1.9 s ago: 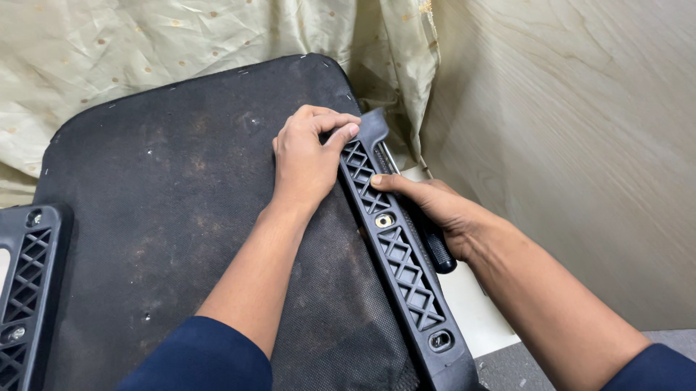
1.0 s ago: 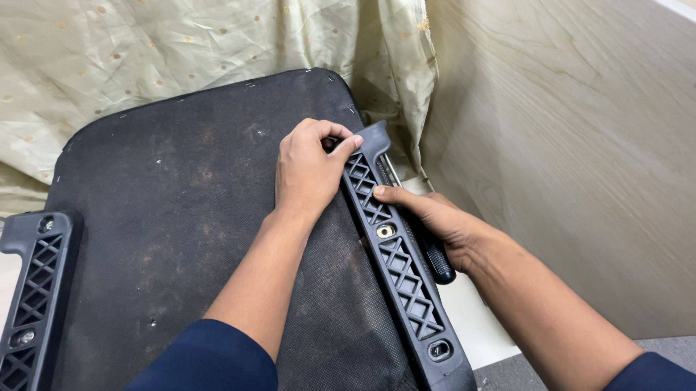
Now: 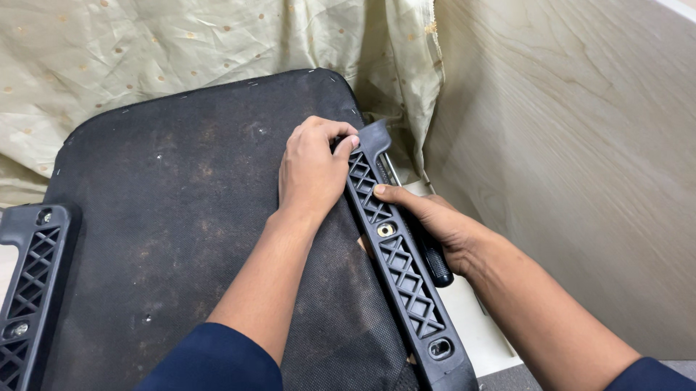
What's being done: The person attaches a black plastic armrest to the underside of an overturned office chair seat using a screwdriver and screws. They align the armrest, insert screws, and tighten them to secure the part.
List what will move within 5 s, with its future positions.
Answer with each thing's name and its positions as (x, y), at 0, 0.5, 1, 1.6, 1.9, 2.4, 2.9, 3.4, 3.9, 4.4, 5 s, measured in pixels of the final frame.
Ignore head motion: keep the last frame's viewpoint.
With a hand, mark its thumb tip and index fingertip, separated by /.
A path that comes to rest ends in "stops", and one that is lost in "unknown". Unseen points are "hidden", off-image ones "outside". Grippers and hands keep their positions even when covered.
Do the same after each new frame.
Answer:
left hand: (355, 138)/(352, 137) (355, 139)/(348, 145) (357, 141)/(346, 146) (362, 145)/(353, 147) (357, 144)/(354, 146) (367, 144)/(356, 147) (363, 148)/(358, 130) (362, 148)/(363, 147) (366, 144)/(353, 150) (362, 149)/(356, 143) (360, 145)/(357, 149)

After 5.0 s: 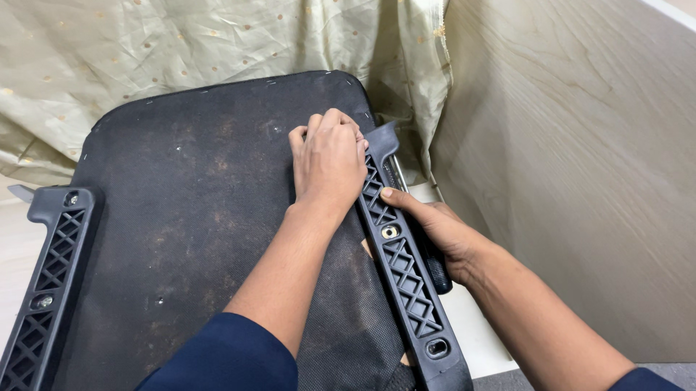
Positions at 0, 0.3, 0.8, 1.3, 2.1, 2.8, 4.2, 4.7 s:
right hand: (386, 194)/(380, 227) (386, 197)/(381, 227) (385, 200)/(383, 230) (384, 200)/(382, 230) (387, 193)/(380, 226) (375, 203)/(379, 231) stops

